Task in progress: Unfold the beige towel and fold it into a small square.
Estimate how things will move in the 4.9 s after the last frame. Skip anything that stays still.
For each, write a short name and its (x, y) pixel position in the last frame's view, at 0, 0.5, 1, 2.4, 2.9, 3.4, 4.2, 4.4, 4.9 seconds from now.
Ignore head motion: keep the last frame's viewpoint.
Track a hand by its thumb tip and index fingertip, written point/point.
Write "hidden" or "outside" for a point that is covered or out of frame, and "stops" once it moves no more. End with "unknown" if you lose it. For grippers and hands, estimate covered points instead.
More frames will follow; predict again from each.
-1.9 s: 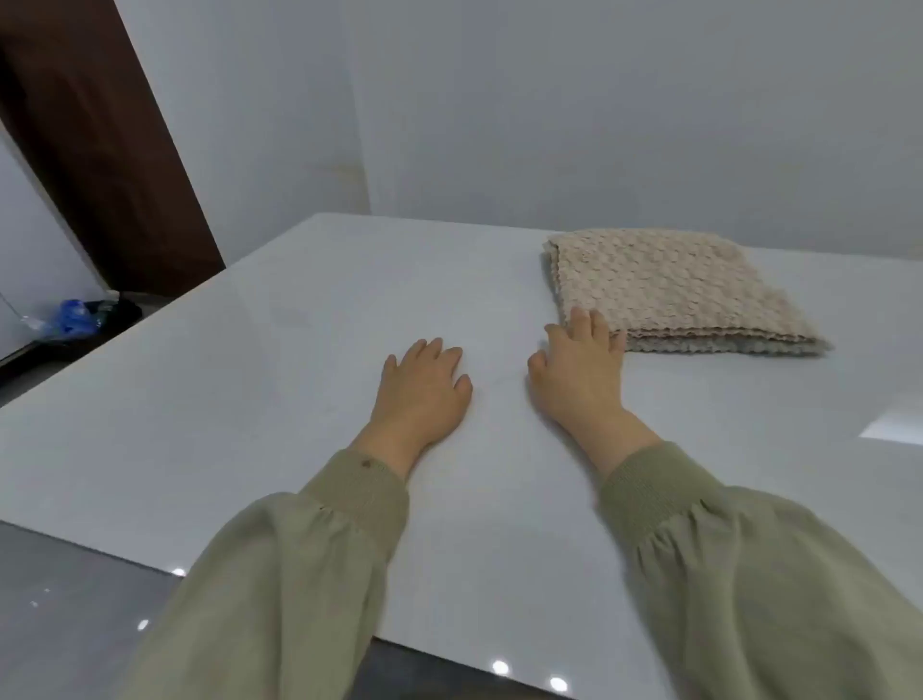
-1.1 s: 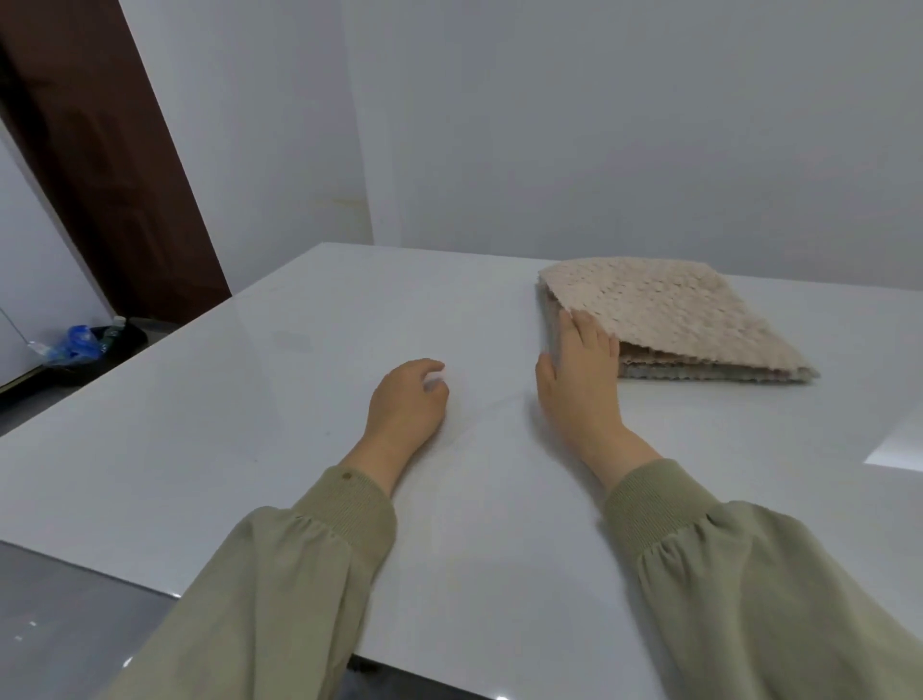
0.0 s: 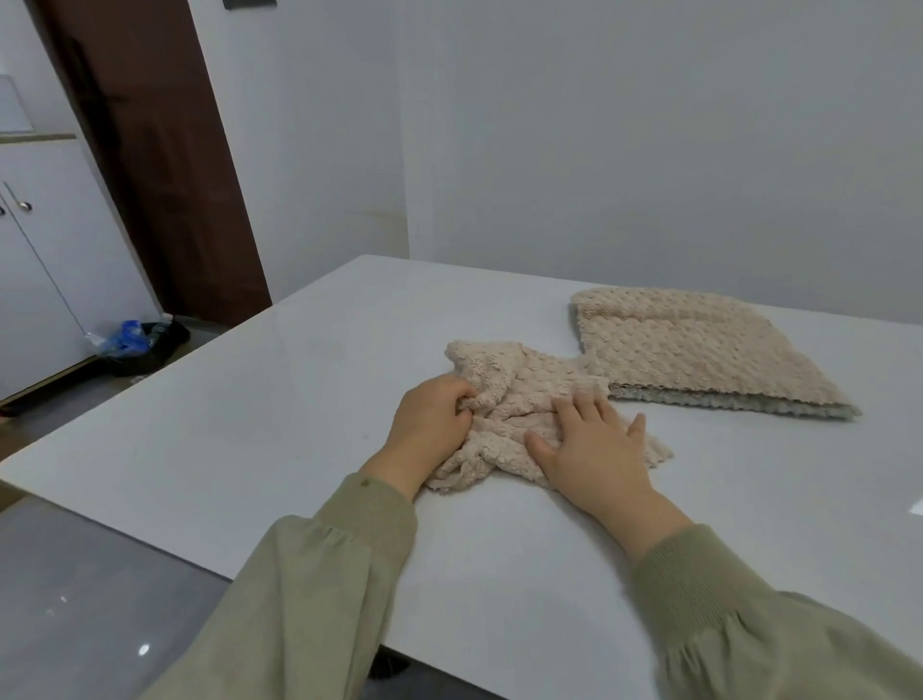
beige textured towel: (526, 404) (463, 392) (444, 385) (497, 376) (503, 385) (504, 391) (518, 416) (519, 417) (523, 432)
left hand: (463, 403)/(475, 391) (456, 381)/(461, 355) (527, 375)/(516, 350) (515, 432)/(522, 394) (450, 447)/(452, 441) (427, 405)/(436, 429) (411, 366)/(423, 381) (440, 360)/(437, 376) (480, 382)/(484, 392)
right hand: (526, 427)/(552, 390) (495, 400)/(487, 371) (568, 378)/(570, 352) (573, 403)/(580, 428) (581, 448)/(544, 407) (595, 419)/(577, 424) (507, 382)/(516, 359) (498, 397)/(510, 367) (543, 377)/(543, 376)

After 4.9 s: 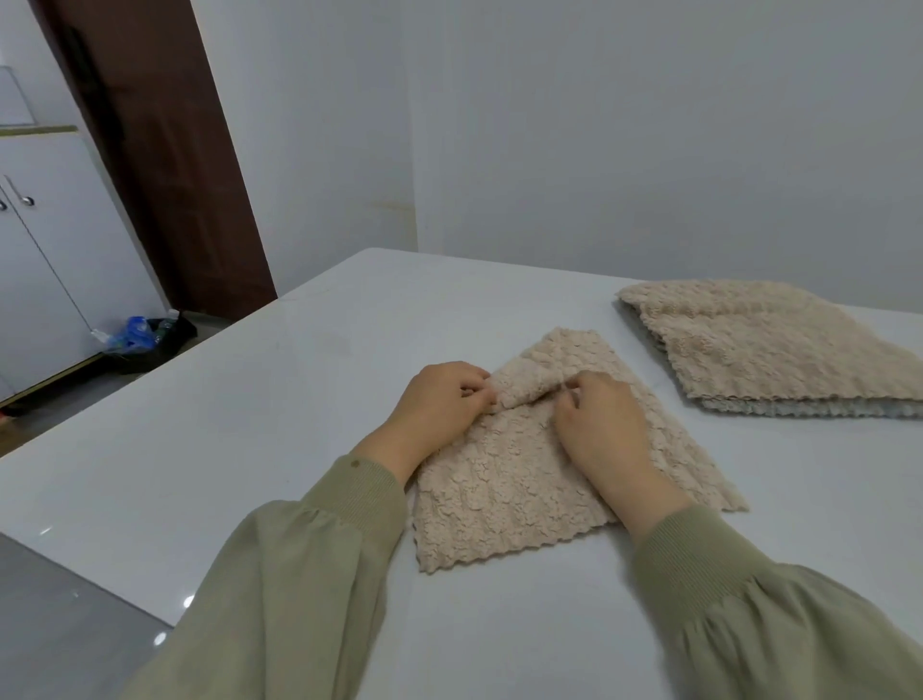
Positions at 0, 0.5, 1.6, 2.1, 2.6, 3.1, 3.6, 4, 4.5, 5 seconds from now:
beige textured towel: (545, 450) (544, 452) (536, 452) (534, 462) (556, 469) (534, 389) (536, 403) (532, 393) (547, 397) (546, 398)
left hand: (496, 391)/(500, 403) (493, 384)/(485, 344) (423, 348)/(424, 336) (434, 353)/(442, 353) (437, 356)/(451, 358) (425, 322)/(427, 299) (402, 381)/(426, 371) (426, 396)/(437, 380) (432, 406)/(439, 402) (424, 409)/(436, 410)
right hand: (568, 386)/(567, 384) (540, 406)/(552, 370) (600, 347)/(608, 370) (616, 367)/(614, 356) (664, 355)/(669, 376) (649, 329)/(635, 298) (683, 395)/(658, 381) (649, 425)/(633, 414) (683, 420)/(658, 411) (685, 419)/(665, 410)

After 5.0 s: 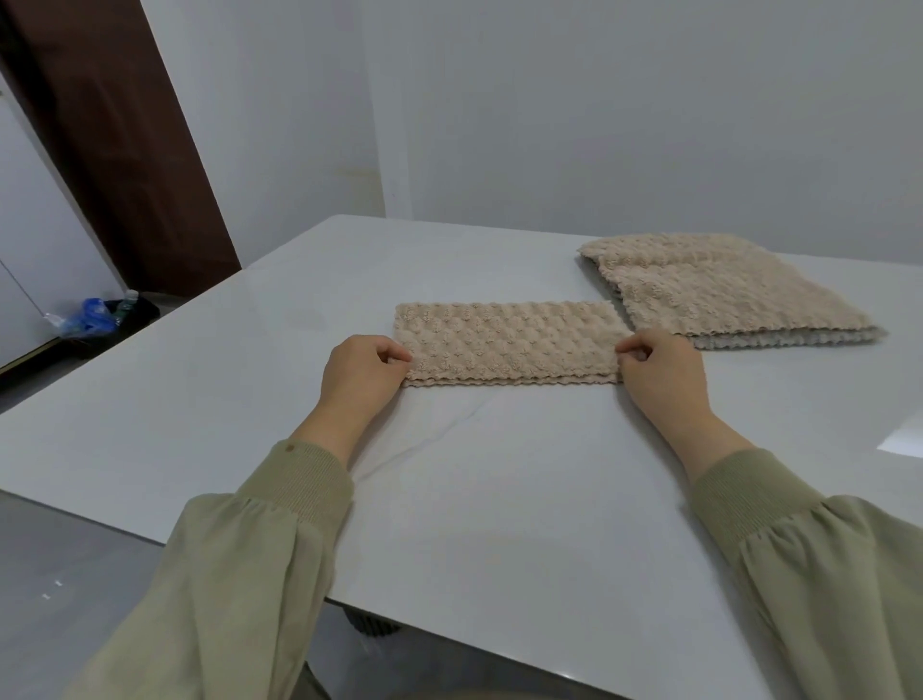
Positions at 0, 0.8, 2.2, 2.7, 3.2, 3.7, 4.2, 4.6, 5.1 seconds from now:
beige textured towel: (512, 342) (516, 344) (518, 378) (523, 378) (512, 373) (526, 420) (532, 425) stops
left hand: (400, 359)/(411, 359) (437, 354)/(436, 354) (468, 358)/(460, 333) (506, 403)/(504, 358) (461, 349)/(447, 365) (482, 332)/(496, 329) (496, 340)/(493, 314) (500, 358)/(508, 328) (481, 333)/(476, 301)
right hand: (635, 354)/(618, 348) (614, 349)/(610, 352) (564, 356)/(581, 330) (575, 396)/(583, 361) (577, 369)/(592, 378) (544, 368)/(544, 340) (585, 329)/(588, 351) (554, 326)/(556, 317) (554, 301)/(558, 311)

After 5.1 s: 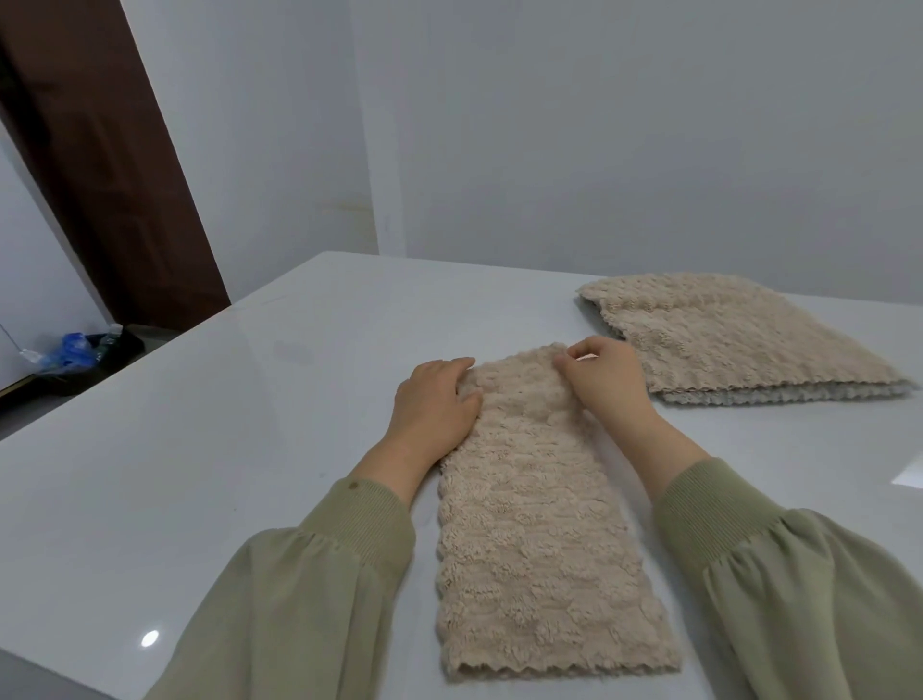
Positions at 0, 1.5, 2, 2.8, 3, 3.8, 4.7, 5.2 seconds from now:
beige textured towel: (537, 498) (531, 489) (542, 484) (538, 502) (537, 498) (517, 492) (533, 489) (536, 498)
left hand: (476, 387)/(470, 351) (474, 354)/(468, 327) (457, 347)/(466, 332) (511, 398)/(514, 372) (511, 398)/(512, 371) (511, 399)/(511, 368) (433, 367)/(422, 344) (445, 376)/(432, 381)
right hand: (555, 353)/(561, 364) (552, 350)/(554, 328) (550, 317)/(557, 326) (576, 380)/(598, 424) (565, 425)/(593, 463) (515, 549)/(530, 545) (581, 387)/(571, 402) (540, 380)/(547, 372)

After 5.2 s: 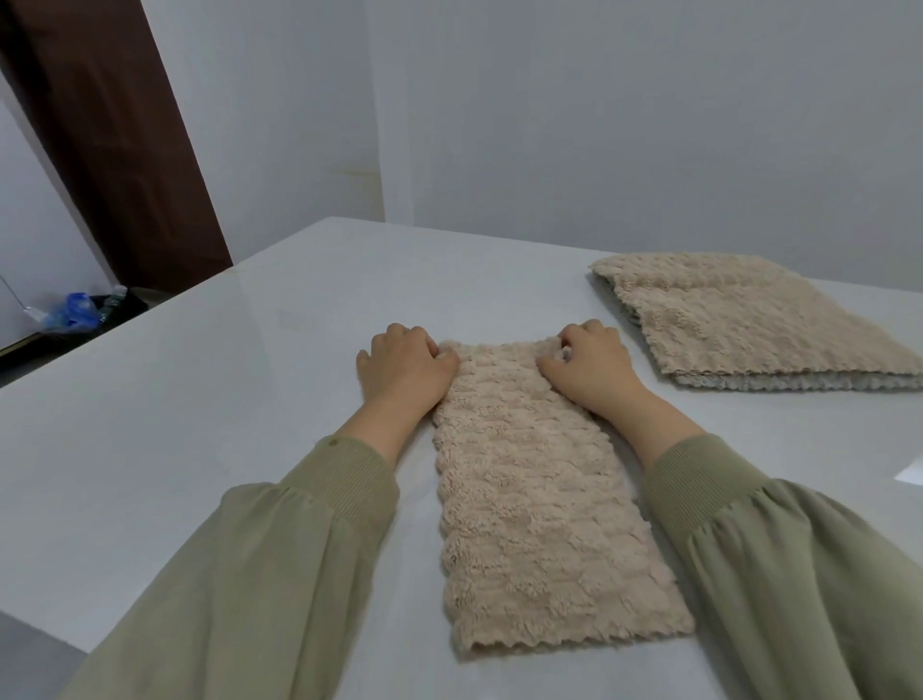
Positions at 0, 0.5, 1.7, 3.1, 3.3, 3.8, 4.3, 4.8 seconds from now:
beige textured towel: (537, 476) (540, 474) (521, 367) (518, 374) (519, 374) (520, 386) (511, 401) (512, 403)
left hand: (449, 348)/(434, 352) (453, 346)/(443, 303) (465, 364)/(468, 337) (473, 423)/(481, 398) (470, 410)/(479, 394) (457, 418)/(472, 425) (430, 355)/(460, 336) (444, 352)/(464, 348)
right hand: (547, 356)/(554, 349) (551, 355)/(547, 331) (585, 372)/(578, 364) (543, 429)/(545, 408) (557, 426)/(552, 403) (596, 417)/(596, 428) (490, 362)/(502, 330) (489, 368)/(497, 337)

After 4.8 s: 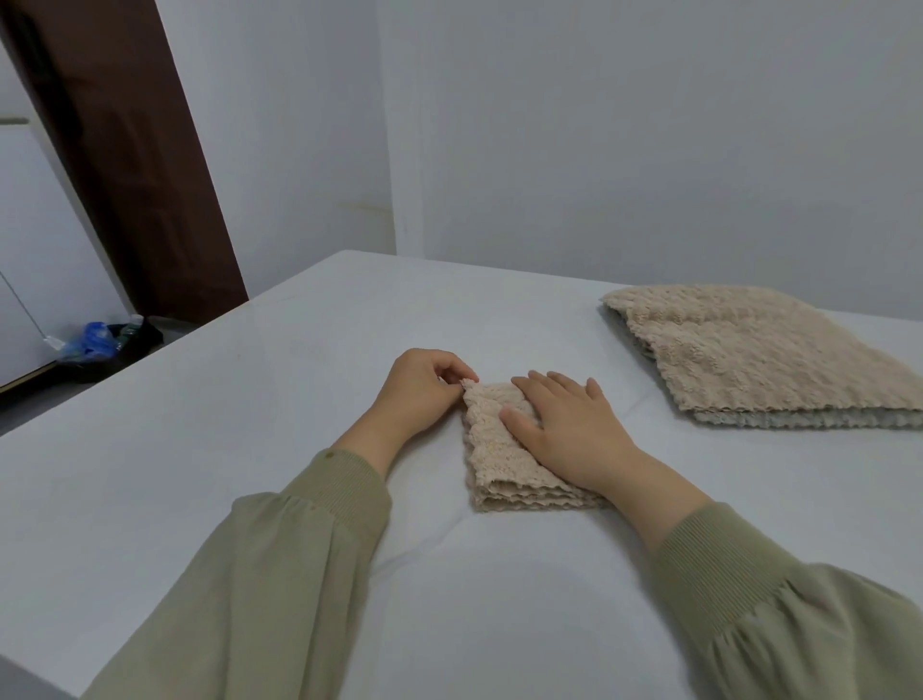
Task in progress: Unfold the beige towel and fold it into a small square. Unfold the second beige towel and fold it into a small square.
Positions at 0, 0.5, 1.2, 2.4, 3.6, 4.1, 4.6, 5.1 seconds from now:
beige textured towel: (528, 440) (521, 439) (535, 445) (495, 413) (274, 313) (271, 305) (279, 325) (279, 325)
left hand: (459, 388)/(479, 384) (481, 388)/(489, 376) (530, 435)/(523, 389) (550, 434)/(527, 395) (313, 345)/(313, 310) (325, 353)/(318, 319) (462, 403)/(459, 373) (547, 438)/(529, 395)
right hand: (505, 405)/(512, 372) (519, 382)/(530, 336) (559, 415)/(556, 379) (618, 443)/(605, 411) (352, 357)/(367, 356) (362, 361)/(379, 355) (536, 421)/(541, 426) (647, 428)/(650, 400)

